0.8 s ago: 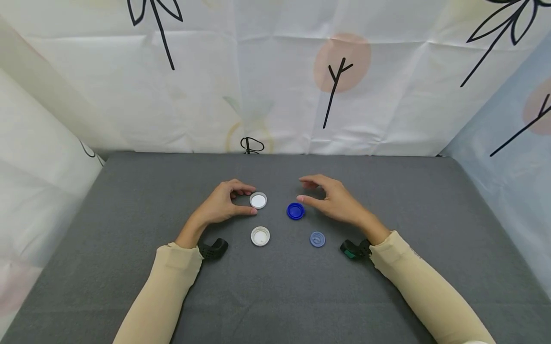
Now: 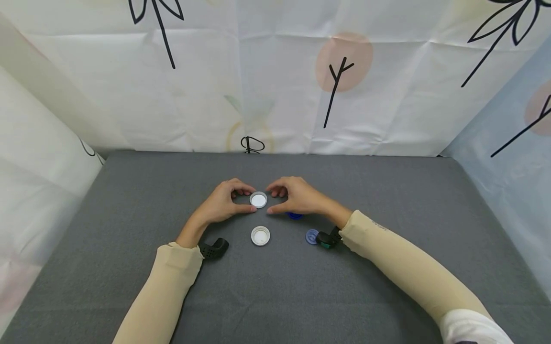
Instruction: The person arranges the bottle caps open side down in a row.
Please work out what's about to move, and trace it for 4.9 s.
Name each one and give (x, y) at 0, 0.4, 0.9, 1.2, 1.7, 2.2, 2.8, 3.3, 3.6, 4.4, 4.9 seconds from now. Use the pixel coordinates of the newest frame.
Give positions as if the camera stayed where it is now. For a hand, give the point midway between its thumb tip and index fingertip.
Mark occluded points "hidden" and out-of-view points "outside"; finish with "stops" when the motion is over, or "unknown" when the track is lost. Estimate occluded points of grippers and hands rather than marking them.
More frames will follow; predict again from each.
white bottle cap with translucent rim: (258, 200) (258, 200) (258, 200) (259, 200) (261, 198) (275, 189) (290, 186) (290, 186) (291, 184) stops
left hand: (255, 202) (255, 202) (255, 202) (255, 202) (257, 201) (272, 191) (286, 189) (286, 189) (287, 187) (283, 178) (283, 178)
right hand: (265, 202) (263, 201) (261, 202) (261, 203) (262, 201) (277, 192) (292, 190) (291, 189) (293, 187) (294, 184) (296, 181)

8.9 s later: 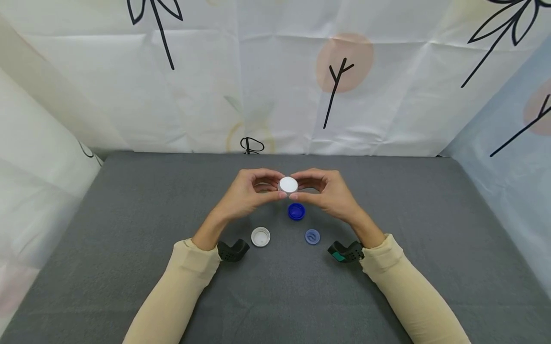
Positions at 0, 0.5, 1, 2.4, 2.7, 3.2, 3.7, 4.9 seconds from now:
white bottle cap with translucent rim: (288, 185) (271, 176) (256, 175) stops
left hand: (284, 188) (267, 178) (253, 175) (247, 176) (247, 175) (247, 183) (249, 219) (253, 239)
right hand: (290, 189) (271, 179) (255, 177) (252, 177) (255, 176) (264, 188) (261, 229) (260, 241)

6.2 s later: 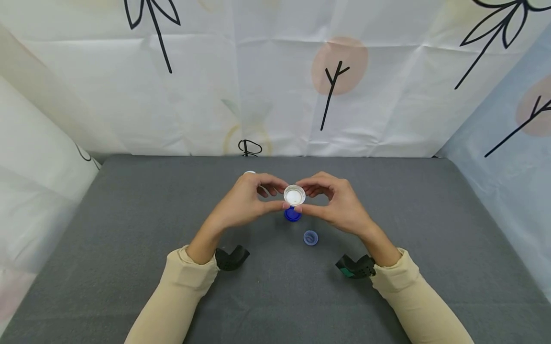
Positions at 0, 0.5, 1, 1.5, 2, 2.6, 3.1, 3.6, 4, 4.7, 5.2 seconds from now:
right hand: (294, 200) (297, 197) (298, 196) (297, 196) (298, 193) stops

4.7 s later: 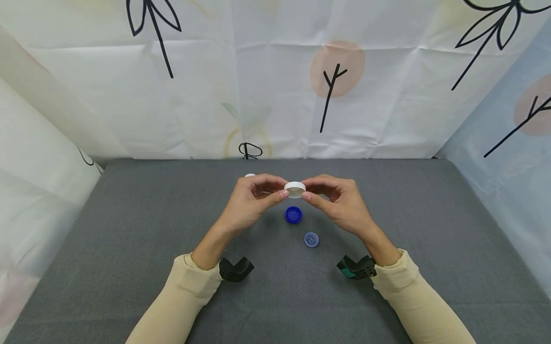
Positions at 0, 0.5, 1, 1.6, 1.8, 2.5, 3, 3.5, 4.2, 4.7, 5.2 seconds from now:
opaque white bottle cap: (294, 189) (296, 189) (293, 189) (292, 190) (294, 190) (294, 197) (291, 192) (279, 181) (275, 180) stops
left hand: (287, 191) (288, 193) (289, 193) (289, 192) (291, 193) (292, 201) (287, 196) (277, 184) (273, 182) stops
right hand: (301, 193) (302, 193) (299, 194) (299, 193) (298, 194) (297, 200) (292, 196) (280, 184) (276, 182) (276, 181) (285, 182)

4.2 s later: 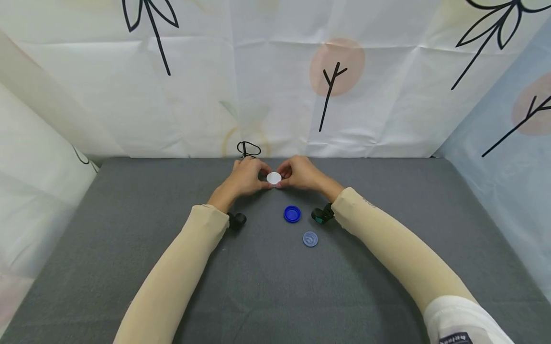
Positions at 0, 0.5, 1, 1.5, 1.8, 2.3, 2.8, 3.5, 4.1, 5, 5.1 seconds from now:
left hand: (271, 182) (271, 180) (270, 182) (282, 204) (286, 211) (288, 215) (287, 216) (287, 215) (286, 215) (288, 211) (288, 209)
right hand: (275, 181) (275, 180) (284, 181) (300, 199) (300, 206) (297, 211) (294, 212) (294, 215) (294, 216) (294, 211) (295, 210)

